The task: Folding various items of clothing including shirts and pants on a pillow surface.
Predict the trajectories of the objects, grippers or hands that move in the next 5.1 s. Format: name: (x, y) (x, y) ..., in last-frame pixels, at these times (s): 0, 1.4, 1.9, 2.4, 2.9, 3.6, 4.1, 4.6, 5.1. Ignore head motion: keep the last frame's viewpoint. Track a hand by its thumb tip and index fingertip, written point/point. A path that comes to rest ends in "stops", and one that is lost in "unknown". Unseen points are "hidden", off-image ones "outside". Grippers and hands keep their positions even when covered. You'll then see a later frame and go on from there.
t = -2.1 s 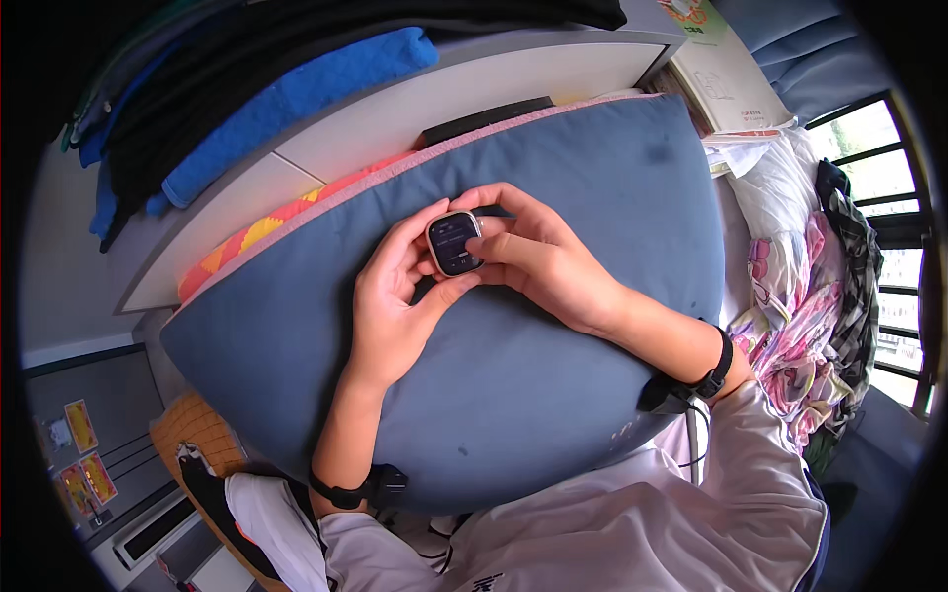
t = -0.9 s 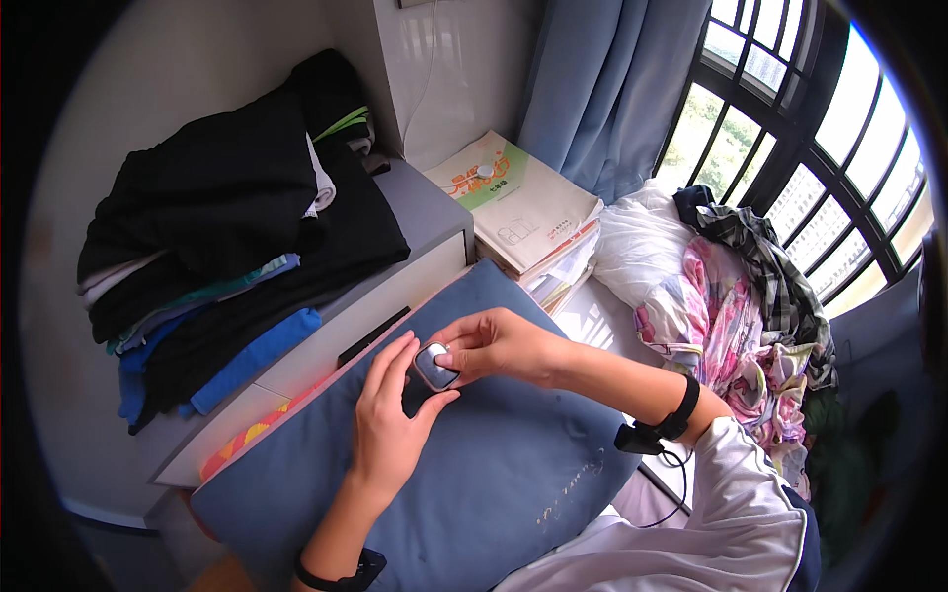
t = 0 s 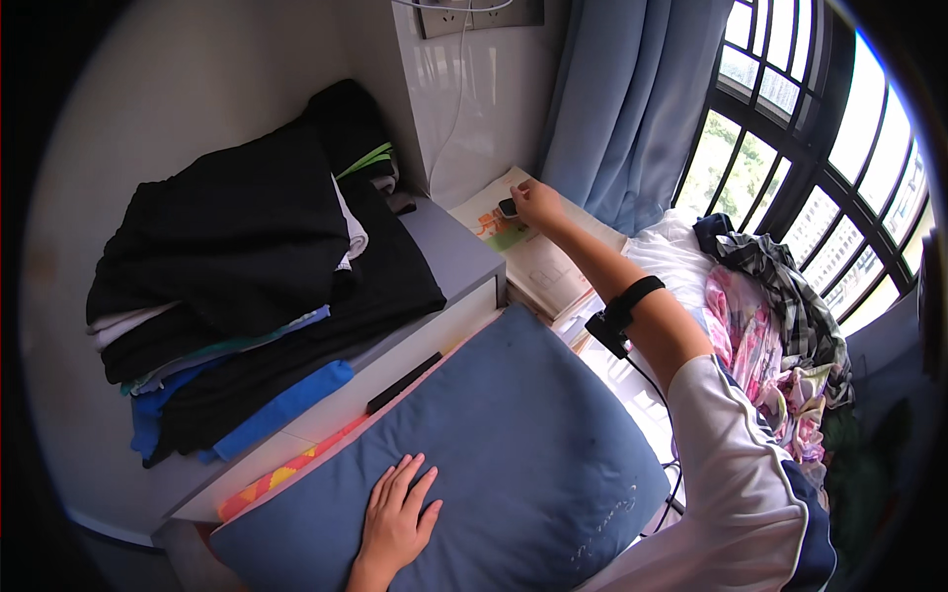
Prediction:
blue long-sleeved shirt: (145, 426) (145, 426) (145, 426) (145, 426) (145, 426) (145, 426) (157, 391) (149, 421) (138, 445)
left hand: (438, 505)/(435, 472) (435, 503)/(432, 473) (436, 503)/(432, 473) (438, 501)/(435, 470) (448, 490)/(441, 461) (385, 512)/(382, 493) (155, 433)/(150, 436) (145, 442)/(145, 442) (137, 459)/(138, 465)
right hand: (513, 190)/(520, 188) (531, 203)/(524, 184) (502, 215)/(508, 182) (503, 212)/(509, 175) (517, 196)/(514, 175) (557, 268)/(548, 247) (692, 366)/(690, 347) (592, 283)/(587, 258) (498, 239)/(498, 198)

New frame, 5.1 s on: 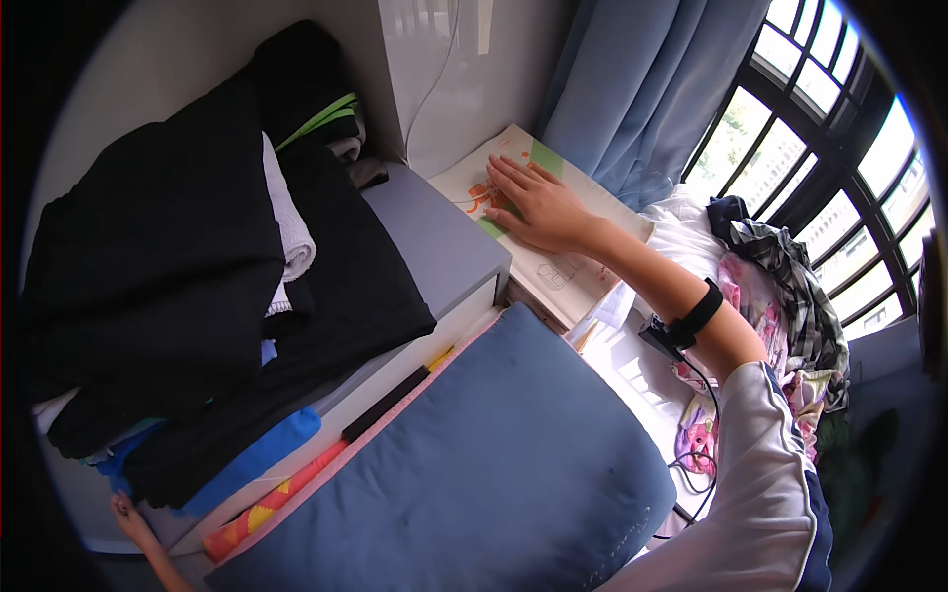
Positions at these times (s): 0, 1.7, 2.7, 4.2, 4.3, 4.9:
blue long-sleeved shirt: (116, 471) outside outside (468, 586) (468, 589) (472, 575)
right hand: (493, 215)/(492, 164) outside unknown

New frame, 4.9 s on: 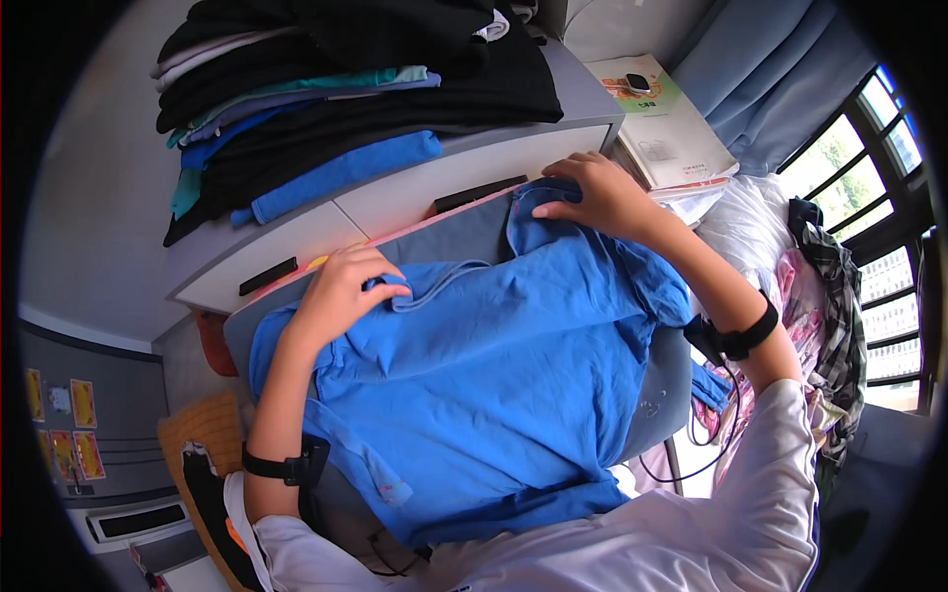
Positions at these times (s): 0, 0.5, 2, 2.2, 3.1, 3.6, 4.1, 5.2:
blue long-sleeved shirt: (481, 377) (483, 353) (489, 369) (488, 389) (499, 415) (487, 389) (493, 447) (507, 349)
left hand: (400, 289)/(392, 265) (330, 370)/(269, 334) (232, 405)/(240, 399) (233, 398)/(242, 404) (589, 186)/(561, 158) (429, 554)/(417, 512) (376, 552)/(381, 553) (283, 275)/(301, 274)
right hand: (550, 197)/(556, 172) (654, 214)/(657, 193) (857, 285)/(850, 258) (842, 113)/(796, 86) (668, 341)/(663, 297) (627, 499)/(600, 480) (644, 522)/(641, 510) (685, 220)/(672, 208)

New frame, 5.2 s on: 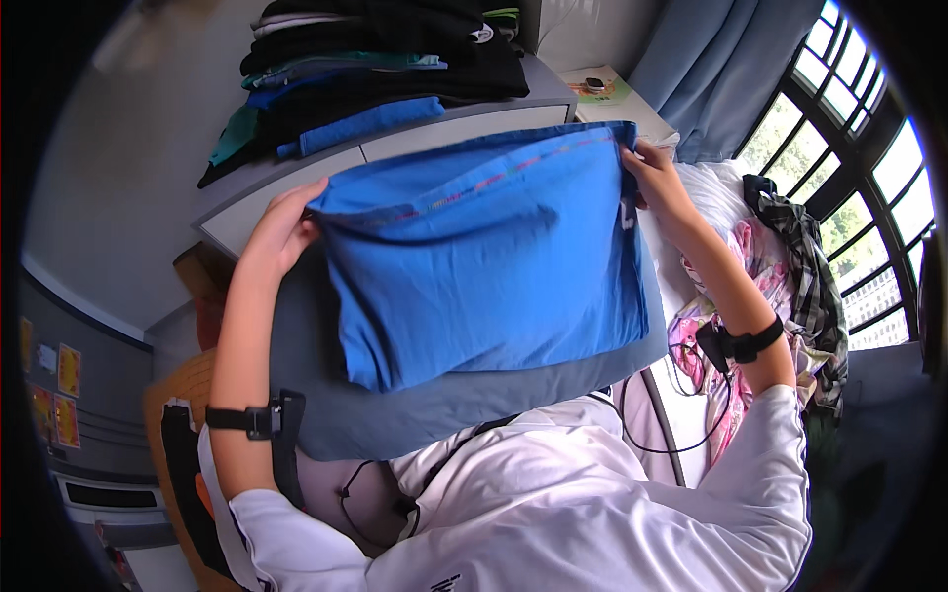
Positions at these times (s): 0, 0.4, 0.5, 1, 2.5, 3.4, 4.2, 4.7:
blue long-sleeved shirt: (489, 259) (491, 271) (491, 273) (482, 261) (557, 251) (584, 225) (201, 484) (246, 512)
left hand: (317, 181)/(328, 191) (338, 237)/(337, 251) (356, 236)/(341, 252) (352, 268)/(329, 258) (395, 246)/(421, 230) (558, 217)/(545, 199) (205, 522)/(196, 536) (269, 540)/(269, 541)
right hand: (622, 149)/(614, 149) (622, 223)/(629, 205) (613, 221)/(622, 209) (608, 239)/(616, 206) (566, 373)/(562, 348) (654, 248)/(658, 238) (648, 202)/(641, 199) (644, 219)/(641, 219)

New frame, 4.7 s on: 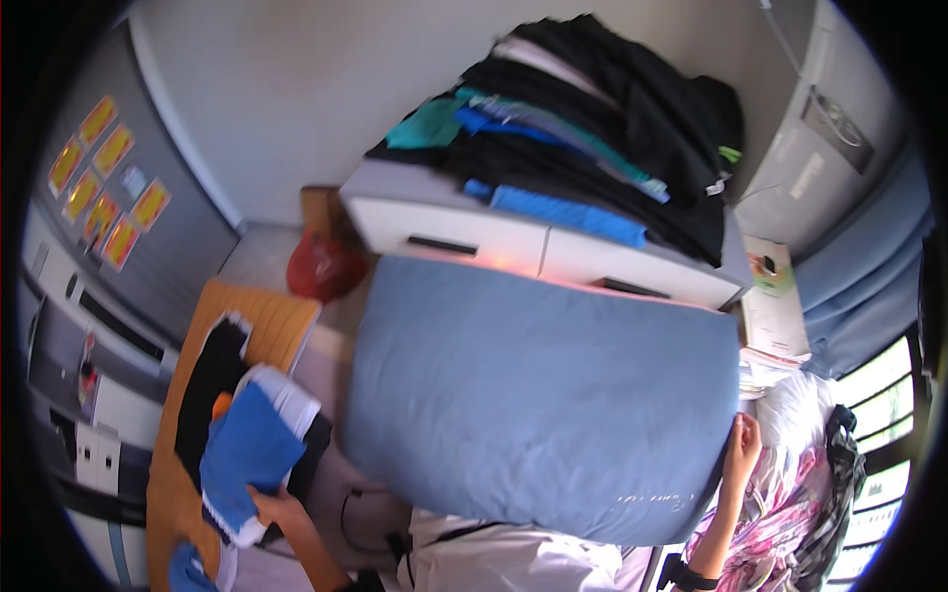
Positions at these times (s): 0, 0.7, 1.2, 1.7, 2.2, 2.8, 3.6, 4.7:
blue long-sleeved shirt: (249, 451) (246, 432) stops
turquoise T-shirt: (425, 126) (425, 126) (406, 109) (543, 331) (606, 421) (626, 432) (578, 420) (579, 415)
left hand: (252, 479)/(250, 477) (381, 180)/(379, 181) (358, 104)/(350, 109) (529, 163)/(494, 182) (367, 311)/(420, 345) (360, 174)/(390, 155) (444, 237)/(450, 248) (408, 273)/(409, 260)
right hand: (741, 418)/(738, 415) (740, 429)/(731, 436) (738, 432)/(730, 446) (604, 400)/(622, 315) (780, 295)/(782, 257) (891, 279)/(889, 229) (734, 353)/(740, 348) (776, 347)/(781, 337)

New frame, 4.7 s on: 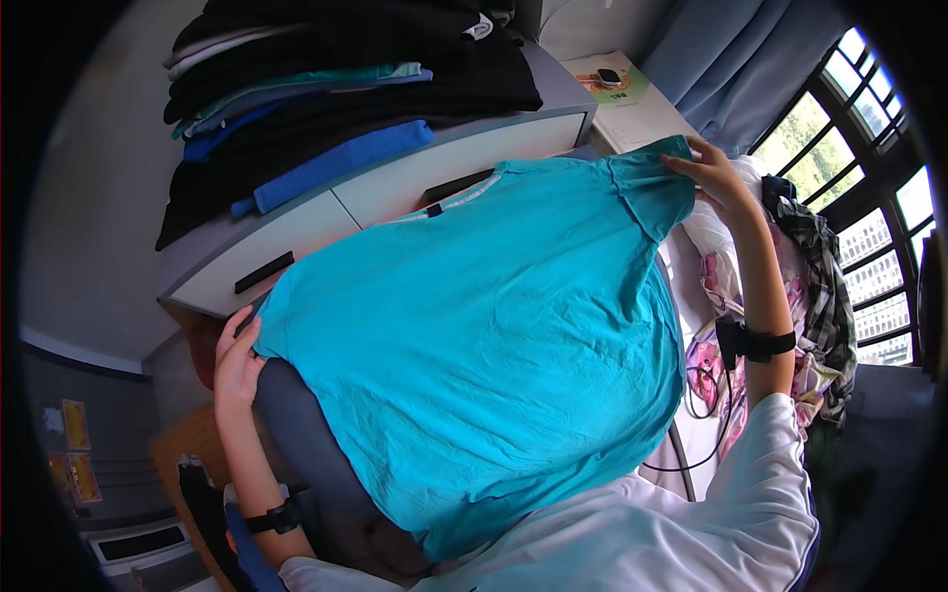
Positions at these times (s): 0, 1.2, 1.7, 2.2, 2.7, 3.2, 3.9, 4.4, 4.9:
turquoise T-shirt: (481, 348) (523, 382) (583, 475) (574, 537) (488, 281) (492, 289) (510, 325) (517, 316) (432, 361)
left hand: (253, 322)/(250, 306) (431, 537)/(421, 525) (357, 582)/(346, 568) outside (253, 244)/(245, 233) (384, 387)/(339, 358) (463, 320)/(458, 299) (424, 256)/(430, 234) (305, 331)/(347, 312)
right hand: (662, 155)/(662, 141) (654, 417)/(668, 393) (728, 441)/(729, 436) (783, 484)/(780, 491) (673, 116)/(662, 112) (653, 298)/(667, 267) (676, 313)/(681, 307) (682, 304)/(684, 299) (421, 458)/(380, 444)

